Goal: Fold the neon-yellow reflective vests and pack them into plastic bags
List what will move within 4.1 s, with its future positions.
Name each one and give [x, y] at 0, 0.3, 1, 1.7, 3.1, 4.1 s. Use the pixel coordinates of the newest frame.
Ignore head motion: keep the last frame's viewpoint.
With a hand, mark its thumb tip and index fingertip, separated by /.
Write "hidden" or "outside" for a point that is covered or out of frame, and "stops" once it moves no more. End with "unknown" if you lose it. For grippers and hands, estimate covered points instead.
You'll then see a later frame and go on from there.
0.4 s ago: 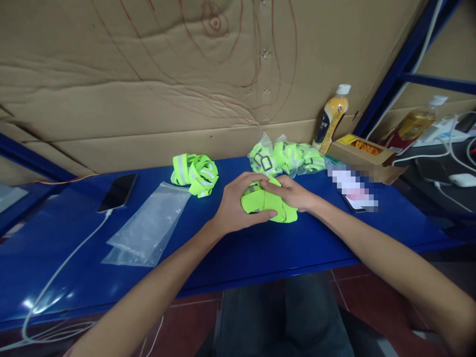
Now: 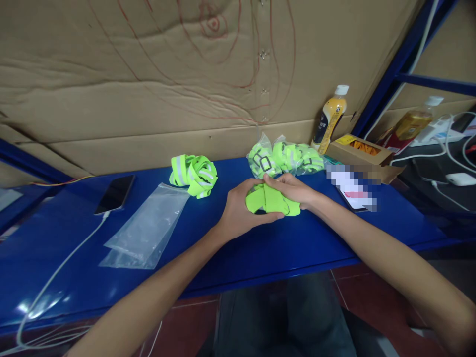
neon-yellow reflective vest: [272, 200] [265, 188] [267, 193] [259, 188] [259, 192] [263, 181]
left hand: [285, 216]/[269, 187] [275, 204]/[259, 175] [267, 187]/[264, 182] [263, 178]/[255, 175] [248, 176]/[255, 157] [267, 210]/[255, 151]
right hand: [259, 176]/[273, 197] [266, 159]/[265, 185] [258, 192]/[268, 188] [264, 167]/[270, 178] [254, 190]/[254, 181] [269, 176]/[255, 163]

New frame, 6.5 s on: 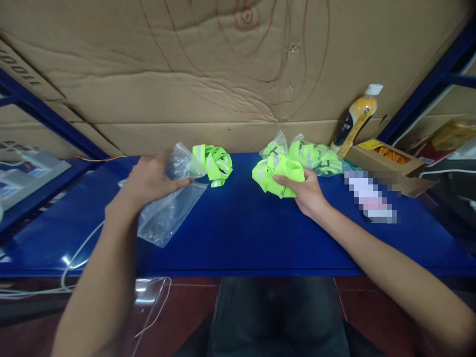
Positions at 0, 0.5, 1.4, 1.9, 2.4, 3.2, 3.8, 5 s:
neon-yellow reflective vest: [277, 176] [283, 170] [283, 174] [289, 164] [281, 177] [277, 180] [273, 192] [272, 183]
clear plastic bag: [170, 180] [252, 169] [247, 183] [232, 176] [221, 176] [232, 175] [230, 181] [236, 179]
left hand: [193, 182]/[181, 155] [254, 184]/[268, 148] [262, 177]/[258, 173] [249, 175]/[246, 178] [259, 176]/[256, 177] [257, 190]/[260, 158] [266, 201]/[265, 182] [264, 198]/[266, 167]
right hand: [273, 181]/[280, 170] [279, 174]/[283, 163] [272, 182]/[280, 170] [284, 170]/[290, 158] [273, 181]/[280, 170] [268, 187]/[276, 177] [262, 202]/[258, 188] [267, 186]/[268, 177]

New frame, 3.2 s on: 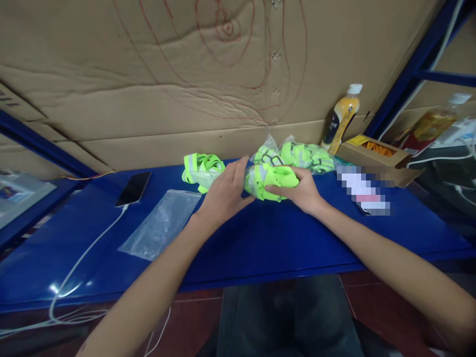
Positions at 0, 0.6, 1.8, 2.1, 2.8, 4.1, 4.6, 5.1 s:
neon-yellow reflective vest: [271, 181] [269, 194] [267, 186] [256, 198] [260, 197] stops
clear plastic bag: [227, 181] [225, 187] [231, 184] [238, 200] [241, 198] [263, 197] stops
left hand: [253, 194]/[253, 161] [263, 204]/[261, 185] [260, 201]/[260, 170] [245, 200]/[254, 188] [259, 202]/[261, 185] [255, 166]/[259, 172] [243, 164]/[249, 171] [238, 163]/[241, 173]
right hand: [264, 189]/[271, 178] [259, 205]/[254, 191] [262, 189]/[262, 180] [263, 203]/[251, 193] [259, 198]/[256, 191] [276, 165]/[276, 169] [278, 165]/[283, 172] [281, 166]/[287, 171]

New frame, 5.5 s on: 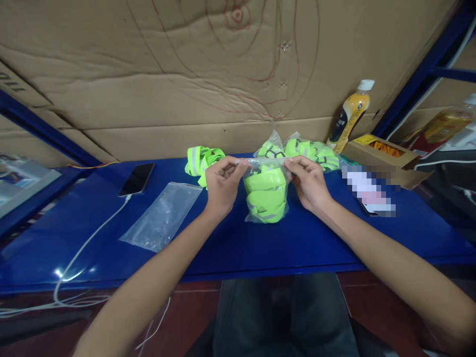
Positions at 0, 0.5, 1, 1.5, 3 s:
neon-yellow reflective vest: [266, 193] [268, 198] [269, 203] [269, 205] [294, 142]
clear plastic bag: [266, 190] [268, 195] [269, 200] [269, 201] [294, 140]
left hand: [250, 161]/[247, 167] [256, 163]/[256, 170] [264, 172]/[263, 177] [263, 170]/[264, 183] [229, 165]/[217, 156]
right hand: [283, 161]/[288, 169] [277, 166]/[280, 168] [275, 171]/[279, 172] [272, 172]/[275, 173] [289, 141]/[305, 141]

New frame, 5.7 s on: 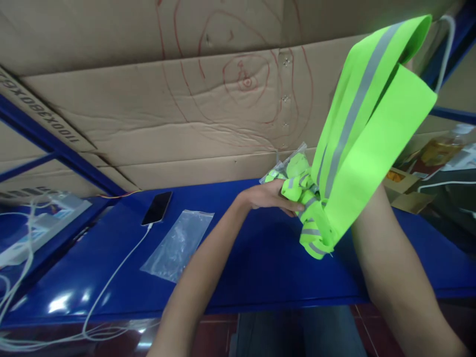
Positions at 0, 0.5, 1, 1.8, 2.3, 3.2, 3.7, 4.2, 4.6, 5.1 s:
neon-yellow reflective vest: [338, 164] [281, 180] [274, 201] [261, 187] [259, 191] [274, 189] [270, 192] [272, 192] [271, 195] [269, 202]
left hand: [306, 210]/[305, 203] [253, 152]/[246, 145] [254, 141]/[249, 136] [244, 145]/[235, 134] [241, 135]/[232, 133] [269, 149]/[264, 125] [264, 166]/[264, 138] [266, 160]/[270, 146] [262, 165]/[266, 153] [261, 166]/[262, 154]

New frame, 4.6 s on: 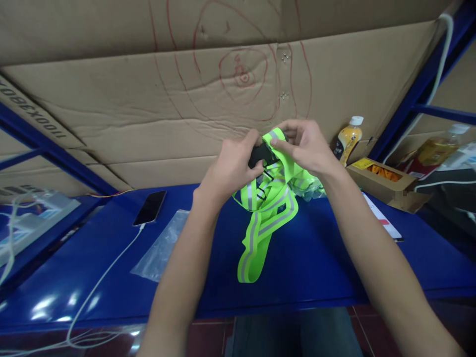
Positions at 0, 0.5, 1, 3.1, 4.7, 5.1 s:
neon-yellow reflective vest: [268, 194] [266, 201] [266, 203] [241, 195] [253, 223] [260, 225]
right hand: [264, 143]/[269, 139] [265, 171]/[256, 153] [266, 170]/[254, 155] [464, 98]/outside [359, 91]/[348, 84] [274, 133]/[268, 121]

